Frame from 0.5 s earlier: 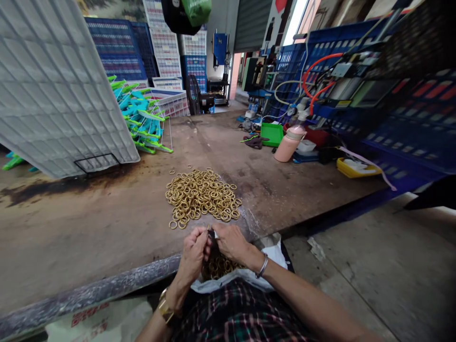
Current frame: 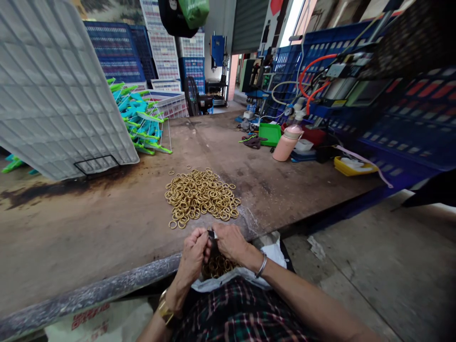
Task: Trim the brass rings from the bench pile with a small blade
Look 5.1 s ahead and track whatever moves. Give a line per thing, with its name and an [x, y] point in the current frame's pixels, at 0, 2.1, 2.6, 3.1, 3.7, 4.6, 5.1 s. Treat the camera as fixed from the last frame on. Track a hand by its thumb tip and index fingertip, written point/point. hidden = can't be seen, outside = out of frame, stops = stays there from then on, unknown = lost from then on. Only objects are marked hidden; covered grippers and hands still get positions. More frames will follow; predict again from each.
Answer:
small dark trimming blade: [212, 235] [238, 186] [240, 209] [243, 245] [242, 243] [237, 241] [227, 253]
right hand: [217, 234]/[214, 232] [242, 189]/[238, 188] unknown

